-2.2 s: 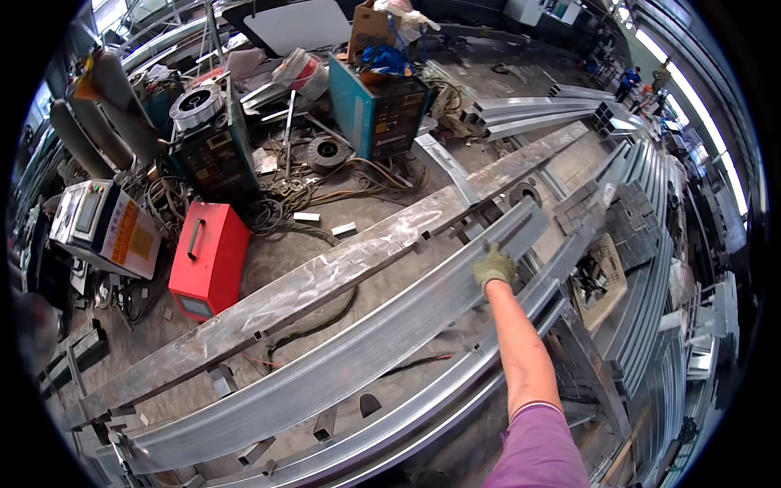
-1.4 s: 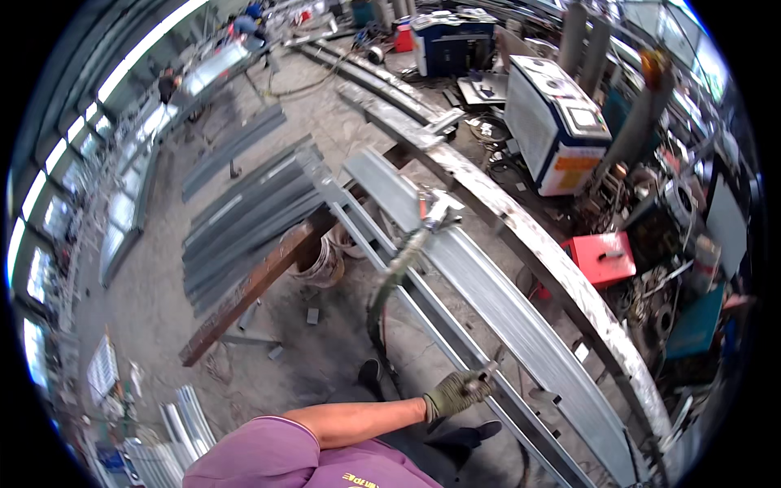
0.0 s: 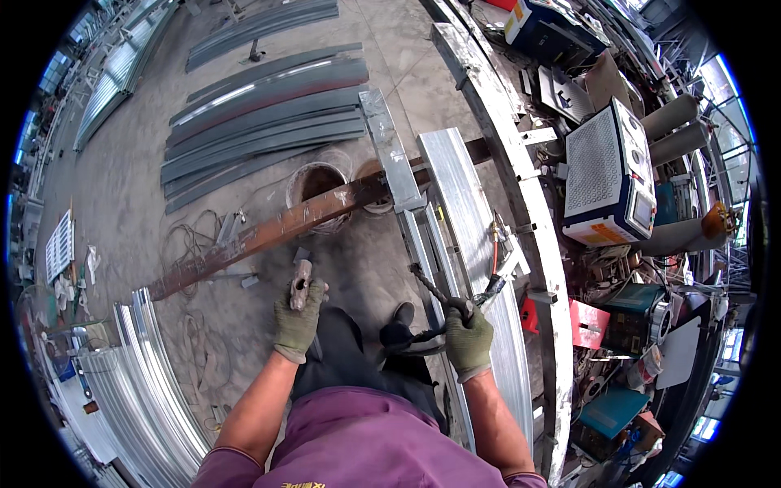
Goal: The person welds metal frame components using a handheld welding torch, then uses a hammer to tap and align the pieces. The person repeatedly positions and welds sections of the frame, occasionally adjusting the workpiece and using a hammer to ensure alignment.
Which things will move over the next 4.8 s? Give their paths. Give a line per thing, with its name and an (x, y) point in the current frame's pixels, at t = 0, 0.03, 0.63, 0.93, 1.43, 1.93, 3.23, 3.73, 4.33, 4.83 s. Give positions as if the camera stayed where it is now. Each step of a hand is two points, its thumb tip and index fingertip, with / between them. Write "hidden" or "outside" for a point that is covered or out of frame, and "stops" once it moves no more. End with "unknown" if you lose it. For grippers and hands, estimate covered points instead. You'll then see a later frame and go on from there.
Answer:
hammer with silver steel handle: (300, 283) (299, 282) (317, 260) (325, 268) (314, 299) (323, 298) (360, 127) (366, 125) (369, 121) (371, 122)
chipping hammer with dark twisted handle: (439, 294) (437, 294) (424, 285) (366, 298) (374, 285) (381, 275) (356, 291) (376, 303) (376, 296) (382, 297)
left hand: (319, 282)/(319, 282) (318, 281)/(317, 279) (329, 264)/(326, 266) (336, 276)/(335, 271) (348, 305)/(351, 301) (347, 303)/(352, 298) (396, 144)/(403, 132) (407, 144)/(396, 134) stops
right hand: (452, 308)/(449, 302) (450, 309)/(447, 302) (440, 319)/(440, 312) (399, 294)/(390, 307) (406, 281)/(395, 288) (396, 278)/(393, 282) (375, 286)/(366, 283) (348, 298)/(336, 298) (354, 291)/(341, 289) (359, 292)/(346, 292)

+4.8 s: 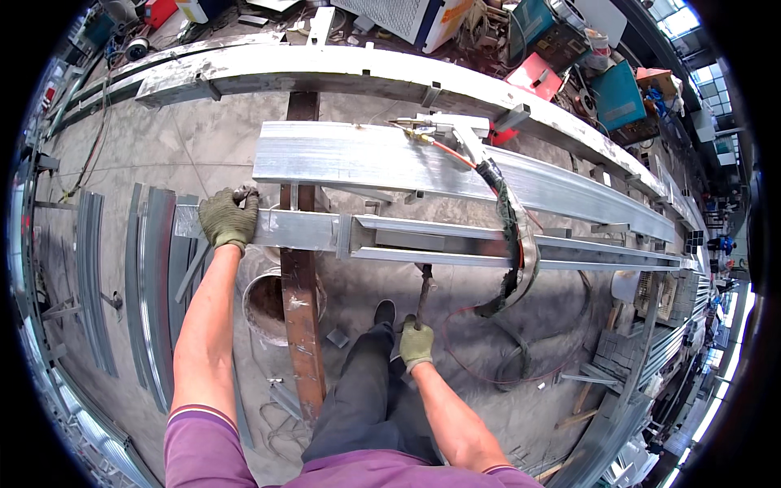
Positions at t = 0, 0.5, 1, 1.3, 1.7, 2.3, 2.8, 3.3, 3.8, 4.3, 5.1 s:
hammer with silver steel handle: (214, 234) (210, 239) (208, 239) (210, 240) (213, 244) (253, 288) (393, 360) (444, 328) (411, 315) (425, 329) (356, 164)
chipping hammer with dark twisted handle: (423, 295) (417, 300) (417, 293) (437, 327) (554, 268) (531, 177) (535, 182) stops
left hand: (252, 194)/(237, 201) (247, 198)/(233, 205) (247, 194)/(233, 201) (248, 197)/(234, 202) (252, 200)/(237, 203) (268, 269)/(255, 277) (366, 340)/(360, 337) (390, 331)/(384, 333) (362, 347)/(361, 353) (370, 341)/(370, 343) (382, 373)/(368, 363)
right hand: (407, 315)/(400, 327) (403, 317)/(396, 331) (402, 313)/(395, 326) (411, 345)/(404, 354) (557, 305)/(559, 310) (551, 191)/(553, 192) (532, 237)/(524, 234) (445, 332)/(453, 332) (425, 323)/(432, 327) (428, 334)/(439, 336) (380, 174)/(384, 165)

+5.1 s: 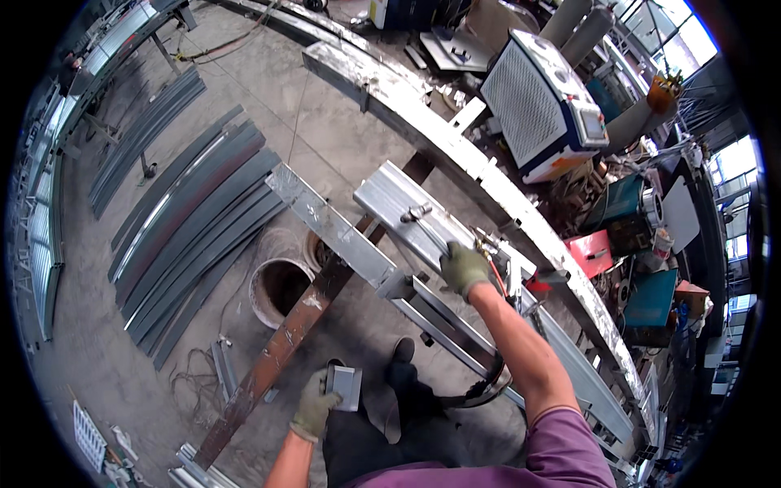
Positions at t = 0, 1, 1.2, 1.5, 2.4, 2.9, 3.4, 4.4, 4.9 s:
short galvanized metal end piece: (344, 388) (412, 269) (399, 263) (401, 277) (405, 283) (402, 287) (402, 286) (400, 288) (399, 292)
left hand: (344, 394)/(339, 380) (417, 279)/(405, 264) (408, 278)/(400, 263) (410, 287)/(401, 270) (411, 296)/(401, 276) (411, 293)/(400, 275) (416, 301)/(397, 278) (411, 306)/(395, 277) (406, 307)/(398, 281)
right hand: (448, 258)/(454, 254) (444, 316)/(448, 303) (449, 326)/(455, 305) (470, 356)/(474, 335) (453, 364)/(461, 343) (450, 363)/(457, 345) (459, 348)/(467, 332) (445, 326)/(438, 309) (422, 311)/(429, 269)

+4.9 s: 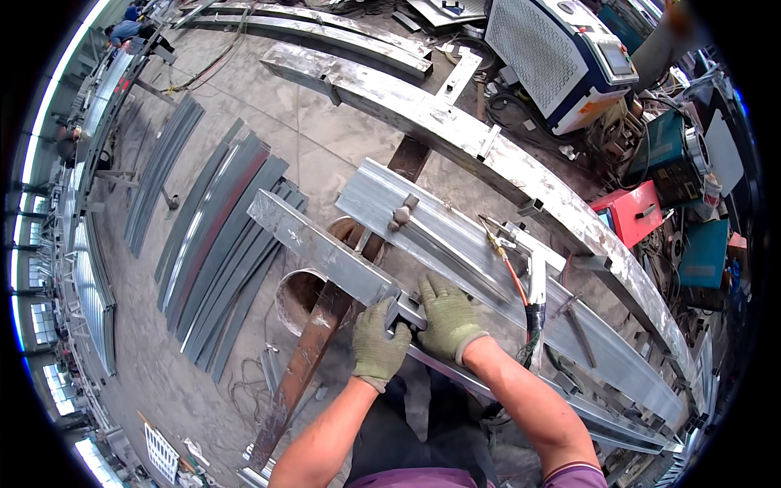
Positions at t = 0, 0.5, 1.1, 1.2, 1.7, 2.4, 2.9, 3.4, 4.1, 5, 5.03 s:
chipping hammer with dark twisted handle: (580, 332) (580, 332) (580, 332) (580, 332) (580, 332) (580, 332) (580, 332) (580, 332) (572, 318) (405, 391) (431, 415)
short galvanized metal end piece: (393, 311) (395, 312) (396, 315) (396, 315) (404, 308) (406, 302) (399, 304) (397, 295) (384, 298) (417, 290) (416, 290)
left hand: (402, 327)/(390, 299) (401, 327)/(391, 303) (405, 324)/(391, 306) (409, 325)/(391, 307) (418, 338)/(392, 307) (412, 318)/(397, 301) (405, 317)/(392, 298) (405, 306)/(390, 285) (392, 309)/(392, 277) (416, 302)/(417, 276) (415, 302)/(417, 276)
right hand: (422, 328)/(426, 279) (418, 325)/(421, 289) (415, 325)/(422, 287) (417, 326)/(423, 286) (431, 318)/(431, 277) (424, 319)/(429, 278) (423, 319)/(425, 278) (509, 361)/(519, 343) (579, 327)/(581, 325) (429, 410)/(439, 409) (429, 404)/(440, 405)

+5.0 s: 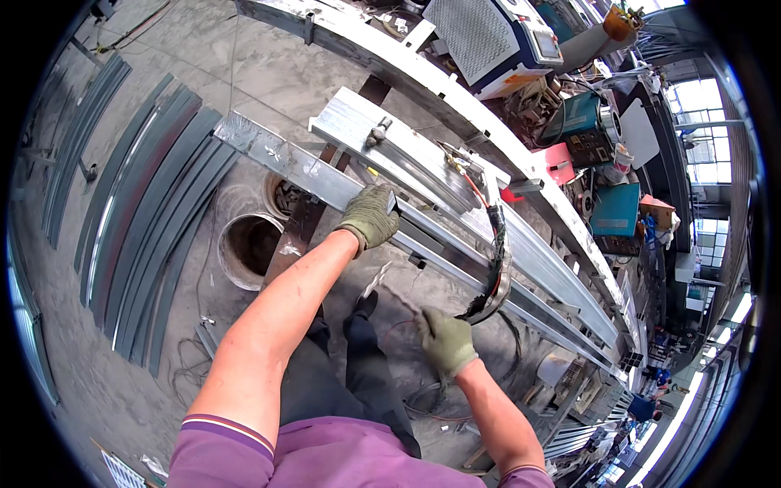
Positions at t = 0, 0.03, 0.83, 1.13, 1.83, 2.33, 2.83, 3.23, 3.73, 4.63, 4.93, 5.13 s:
chipping hammer with dark twisted handle: (400, 298) (430, 318) (466, 327) (491, 314) (477, 296) (472, 293) (444, 310) (475, 327) (422, 320) (398, 296) (399, 294) (396, 287)
left hand: (393, 212)/(390, 191) (393, 213)/(389, 191) (389, 217)/(385, 192) (382, 213)/(377, 187) (376, 208)/(373, 191) (383, 211)/(378, 189) (385, 210)/(381, 193) (381, 210)/(374, 188) (384, 210)/(381, 192) (381, 213)/(380, 197) (387, 216)/(384, 196) (392, 209)/(383, 176)
right hand: (424, 316)/(429, 317) (422, 310)/(428, 314) (442, 345)/(446, 339) (506, 305)/(502, 301) (479, 308)/(482, 301) (472, 300)/(483, 302) (433, 335)/(443, 325) (464, 326)/(461, 328) (410, 296)/(406, 303) (376, 321)/(367, 331) (377, 315)/(365, 323) (376, 312)/(364, 321)

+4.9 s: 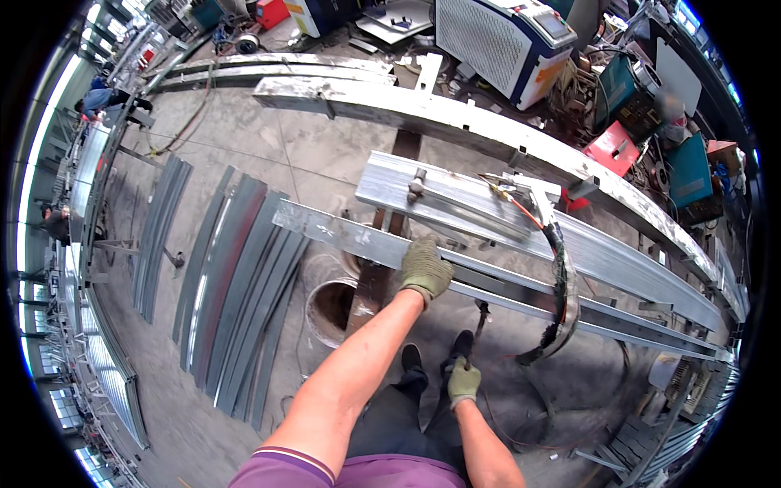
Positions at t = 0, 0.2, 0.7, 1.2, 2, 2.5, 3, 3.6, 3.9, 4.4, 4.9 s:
chipping hammer with dark twisted handle: (477, 333) (474, 327) (478, 332) (473, 336) (474, 338) (464, 347) (466, 348) (473, 342) (477, 353) (493, 348) (511, 369)
left hand: (444, 262)/(437, 244) (444, 256)/(429, 226) (352, 211)/(340, 216) (344, 213)/(336, 215) (346, 213)/(338, 214) (341, 216)/(334, 215) (339, 218)/(332, 221) (343, 212)/(335, 211) stops
right hand: (459, 357)/(449, 366) (457, 354)/(448, 364) (460, 355)/(450, 367) (457, 359)/(448, 369) (465, 359)/(462, 366) (459, 359)/(457, 368) (465, 361)/(465, 368) (465, 363)/(465, 372) (463, 374)/(460, 383) (461, 372)/(450, 390) (479, 395)/(470, 412)

